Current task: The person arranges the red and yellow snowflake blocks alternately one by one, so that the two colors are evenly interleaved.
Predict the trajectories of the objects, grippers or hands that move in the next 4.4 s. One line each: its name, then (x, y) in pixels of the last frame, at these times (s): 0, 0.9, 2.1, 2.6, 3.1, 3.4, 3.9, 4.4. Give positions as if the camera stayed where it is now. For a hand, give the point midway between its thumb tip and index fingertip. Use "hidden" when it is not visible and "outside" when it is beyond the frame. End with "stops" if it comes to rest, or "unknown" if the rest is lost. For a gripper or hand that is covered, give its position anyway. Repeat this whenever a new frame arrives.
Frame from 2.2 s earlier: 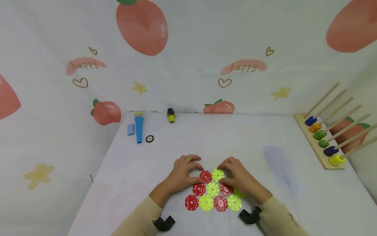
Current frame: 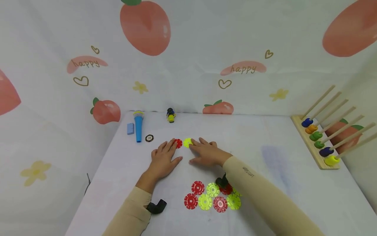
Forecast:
red snowflake block: (226, 189) (226, 189) (225, 187) (226, 182) (207, 152) (205, 151) (200, 145) hidden

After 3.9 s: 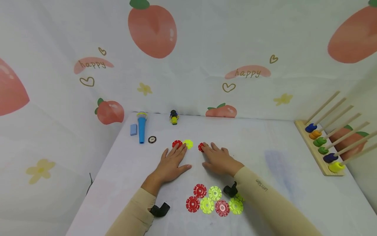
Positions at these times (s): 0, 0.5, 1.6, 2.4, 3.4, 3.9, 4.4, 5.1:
yellow snowflake block: (239, 196) (239, 196) (239, 196) (239, 196) (223, 156) (215, 147) (210, 144) (209, 145)

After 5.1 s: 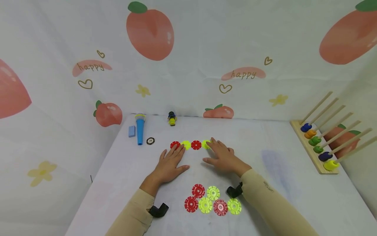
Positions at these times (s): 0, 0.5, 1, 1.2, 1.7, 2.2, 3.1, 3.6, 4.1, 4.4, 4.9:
red snowflake block: (198, 191) (198, 191) (198, 190) (201, 185) (225, 149) (224, 148) (219, 145) (217, 144) stops
yellow snowflake block: (234, 206) (234, 206) (234, 206) (234, 206) (234, 206) (234, 206) (234, 206) (234, 206) (234, 206) (235, 206) (236, 165)
right hand: (203, 152) (203, 167) (196, 190) (199, 181) (226, 148) (223, 157) unknown

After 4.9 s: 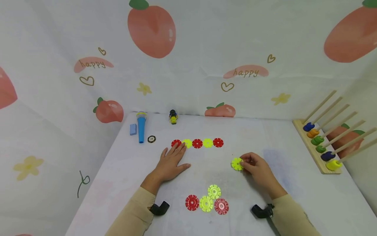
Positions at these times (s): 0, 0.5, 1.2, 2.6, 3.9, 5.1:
yellow snowflake block: (237, 164) (233, 143) (229, 142) stops
red snowflake block: (221, 206) (221, 206) (221, 206) (225, 206) (238, 142) (239, 142)
yellow snowflake block: (214, 191) (214, 191) (214, 191) (214, 191) (214, 191) (221, 186)
right hand: (239, 162) (237, 145) (228, 151) (222, 204) (238, 149) (221, 182)

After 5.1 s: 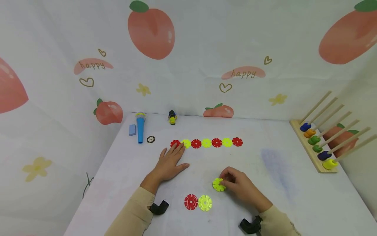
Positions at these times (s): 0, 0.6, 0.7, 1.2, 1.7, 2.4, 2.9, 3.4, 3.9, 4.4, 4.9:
yellow snowflake block: (219, 185) (253, 144) (252, 141) (248, 140) stops
red snowflake block: (191, 202) (191, 202) (191, 202) (191, 202) (191, 202) (191, 202) (190, 202) (203, 184) (254, 150) (259, 143) (259, 143)
right hand: (220, 181) (257, 144) (258, 143) (245, 147) (246, 150) (231, 158) (188, 200) (201, 181) (256, 147) (261, 148) (256, 150)

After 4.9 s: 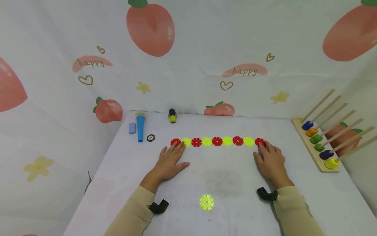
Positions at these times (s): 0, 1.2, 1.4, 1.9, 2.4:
yellow snowflake block: (207, 203) (207, 203) (208, 201) (227, 179) (271, 152)
right hand: (257, 149) (207, 198) (207, 203) (229, 175) (277, 149)

